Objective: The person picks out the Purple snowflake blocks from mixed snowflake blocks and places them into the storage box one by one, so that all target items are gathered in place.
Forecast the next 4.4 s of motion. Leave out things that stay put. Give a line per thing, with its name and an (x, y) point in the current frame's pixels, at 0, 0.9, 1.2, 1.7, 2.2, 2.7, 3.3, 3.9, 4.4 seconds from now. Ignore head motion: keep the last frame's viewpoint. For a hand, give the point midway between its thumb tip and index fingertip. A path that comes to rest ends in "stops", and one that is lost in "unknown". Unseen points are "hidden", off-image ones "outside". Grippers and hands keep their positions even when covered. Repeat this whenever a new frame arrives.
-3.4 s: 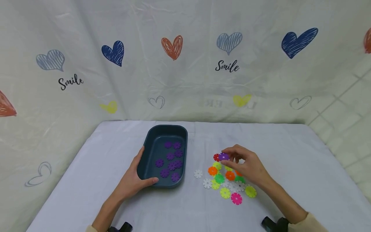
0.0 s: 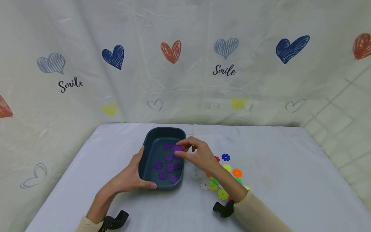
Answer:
purple snowflake block: (178, 149) (173, 147) (170, 147) (168, 145) (166, 144) (163, 143) (160, 148) (157, 152) (157, 152)
right hand: (181, 151) (175, 148) (173, 148) (170, 146) (169, 145) (165, 145) (164, 142) (172, 141) (181, 140)

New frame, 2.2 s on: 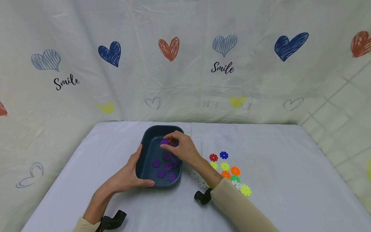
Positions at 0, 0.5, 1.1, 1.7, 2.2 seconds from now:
purple snowflake block: (165, 142) (161, 142) (158, 146) (155, 151) (155, 151)
right hand: (167, 144) (163, 143) (162, 140) (171, 139) (179, 139)

